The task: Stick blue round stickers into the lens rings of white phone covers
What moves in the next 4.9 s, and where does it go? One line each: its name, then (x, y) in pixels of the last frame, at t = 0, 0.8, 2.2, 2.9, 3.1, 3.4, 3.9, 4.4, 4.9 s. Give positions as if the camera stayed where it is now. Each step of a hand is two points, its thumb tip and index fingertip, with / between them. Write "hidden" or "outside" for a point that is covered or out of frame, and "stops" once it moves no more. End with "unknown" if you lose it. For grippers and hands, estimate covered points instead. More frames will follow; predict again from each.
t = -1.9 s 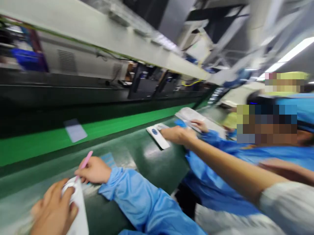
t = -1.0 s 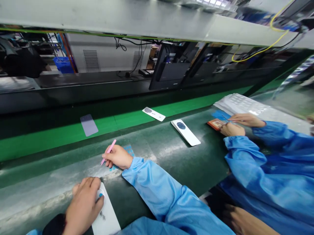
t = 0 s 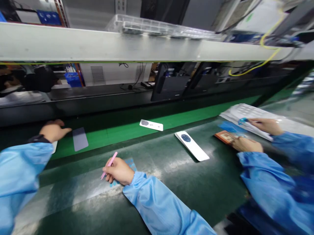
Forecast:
pink tweezers: (109, 165) (112, 168) (119, 158) (117, 171) stops
white phone cover: (53, 145) (2, 159) (2, 159) (2, 159) (2, 159) (2, 159) hidden hidden hidden
white phone cover: (80, 138) hidden (108, 216) (111, 220) (110, 221) (109, 222) (109, 222) (106, 223) (104, 222)
left hand: (74, 125)/(62, 127) (84, 136)/(78, 134) (99, 207)/(100, 194) (106, 212)/(108, 194) (106, 212)/(108, 194) (106, 212)/(108, 194) (105, 213)/(106, 195) (101, 209)/(102, 195) (99, 209)/(103, 198)
right hand: (99, 172)/(104, 171) (97, 171)/(107, 171) (107, 163)/(116, 164) (107, 180)/(114, 181) (105, 180)/(113, 181) (107, 180)/(113, 182) (108, 180)/(112, 183) (107, 181)/(111, 183) (107, 182)/(109, 184)

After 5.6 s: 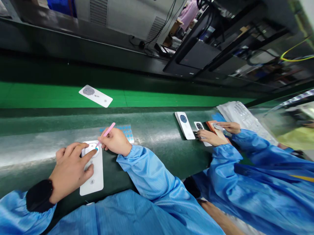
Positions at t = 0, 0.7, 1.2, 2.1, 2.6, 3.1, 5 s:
pink tweezers: (106, 134) (106, 132) (106, 131) (105, 131) (105, 130) (110, 129) (113, 124)
white phone cover: (92, 168) (91, 167) (91, 167) (90, 166) (89, 165) (99, 179) outside
blue round sticker: (97, 149) (95, 150) (95, 148) (95, 148) (95, 147) (101, 164) hidden
left hand: (88, 159)/(94, 152) (86, 160)/(93, 150) (87, 159)/(95, 150) (86, 158)/(93, 149) (85, 157)/(92, 151) (90, 173)/(97, 165) unknown
right hand: (94, 139)/(98, 141) (94, 137)/(99, 139) (93, 136)/(98, 138) (93, 136)/(97, 138) (91, 136)/(98, 137) (97, 130)/(106, 132) (100, 121)/(108, 125)

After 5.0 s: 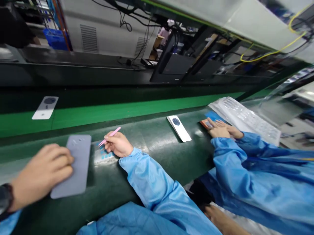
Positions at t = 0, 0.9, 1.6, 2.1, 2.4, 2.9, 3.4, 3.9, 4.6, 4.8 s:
pink tweezers: (109, 137) (114, 137) (107, 130) (108, 130) (111, 130) (103, 148) stops
white phone cover: hidden (90, 185) (63, 197) (76, 191) (81, 188) (79, 188) stops
blue round sticker: hidden hidden hidden hidden (103, 144) (91, 165) stops
right hand: (97, 135)/(105, 139) (104, 142)/(109, 142) (99, 134)/(102, 135) (98, 134)/(104, 135) (97, 134)/(107, 135) (87, 153)/(98, 154) (89, 153)/(98, 155) (89, 153)/(98, 155) (91, 154)/(97, 155) (92, 155)/(97, 156)

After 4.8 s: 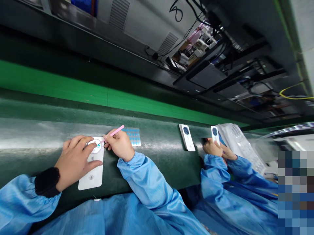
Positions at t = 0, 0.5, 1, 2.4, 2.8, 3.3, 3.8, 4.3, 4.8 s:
pink tweezers: (113, 134) (112, 134) (113, 134) (111, 133) (110, 133) (111, 134) (111, 133) (109, 131) (118, 127)
white phone cover: (91, 163) (91, 163) (91, 163) (91, 162) (91, 162) (91, 163) (91, 162) (89, 173) (74, 112)
blue round sticker: (99, 145) (98, 145) (97, 144) (96, 144) (96, 144) (92, 147) (89, 149) (85, 152) hidden
left hand: (98, 158)/(96, 146) (97, 158)/(96, 149) (96, 157)/(95, 147) (95, 156)/(93, 149) (95, 156)/(93, 148) (95, 155)/(94, 145) (93, 154)/(92, 146) (88, 157)/(84, 153) (75, 92)/(70, 91)
right hand: (100, 136)/(105, 138) (98, 137)/(102, 138) (97, 133)/(104, 138) (94, 132)/(103, 136) (96, 134)/(102, 136) (94, 132)/(102, 136) (92, 131)/(101, 136) (91, 126)/(101, 134) (107, 118)/(111, 127)

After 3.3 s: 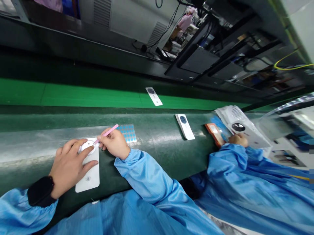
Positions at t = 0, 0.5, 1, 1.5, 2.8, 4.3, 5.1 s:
pink tweezers: (106, 134) (106, 133) (104, 131) (111, 126) (113, 140) (114, 129) (118, 126)
white phone cover: (88, 165) (88, 165) (89, 177) (66, 117) outside stops
white phone cover: (154, 97) (154, 97) (154, 97) (154, 97) (126, 96) (97, 93) (89, 79)
blue round sticker: (90, 149) (87, 153) (84, 156) hidden hidden hidden hidden
left hand: (93, 157)/(92, 147) (92, 157)/(91, 149) (87, 160)/(83, 157) (63, 98)/(59, 97) (130, 106)/(132, 100) (91, 89)/(88, 85) (81, 66)/(69, 61)
right hand: (88, 134)/(98, 138) (86, 134)/(97, 138) (84, 129)/(97, 135) (97, 118)/(105, 127) (112, 148)/(108, 144) (105, 130)/(108, 133) (107, 128)/(111, 129)

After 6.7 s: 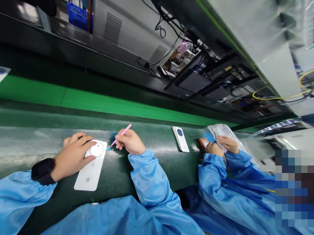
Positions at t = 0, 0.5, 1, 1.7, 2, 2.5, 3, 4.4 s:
pink tweezers: (121, 136) (113, 137) (113, 137) (113, 137) (113, 137) (113, 138) (113, 138) (109, 137)
blue round sticker: (109, 149) (100, 151) (101, 152) (101, 152) (100, 152) (100, 152) (100, 152) (96, 150)
left hand: (91, 154)/(96, 145) (93, 159)/(96, 149) (94, 159)/(98, 148) (94, 159)/(97, 149) (94, 159)/(97, 149) (94, 159)/(96, 149) (93, 158)/(96, 149) (87, 159)/(93, 152)
right hand: (109, 136)/(116, 139) (98, 137)/(107, 143) (99, 139)/(106, 143) (99, 139)/(106, 143) (101, 139)/(106, 143) (101, 140)/(106, 144) (101, 141)/(106, 144) (96, 139)/(102, 142)

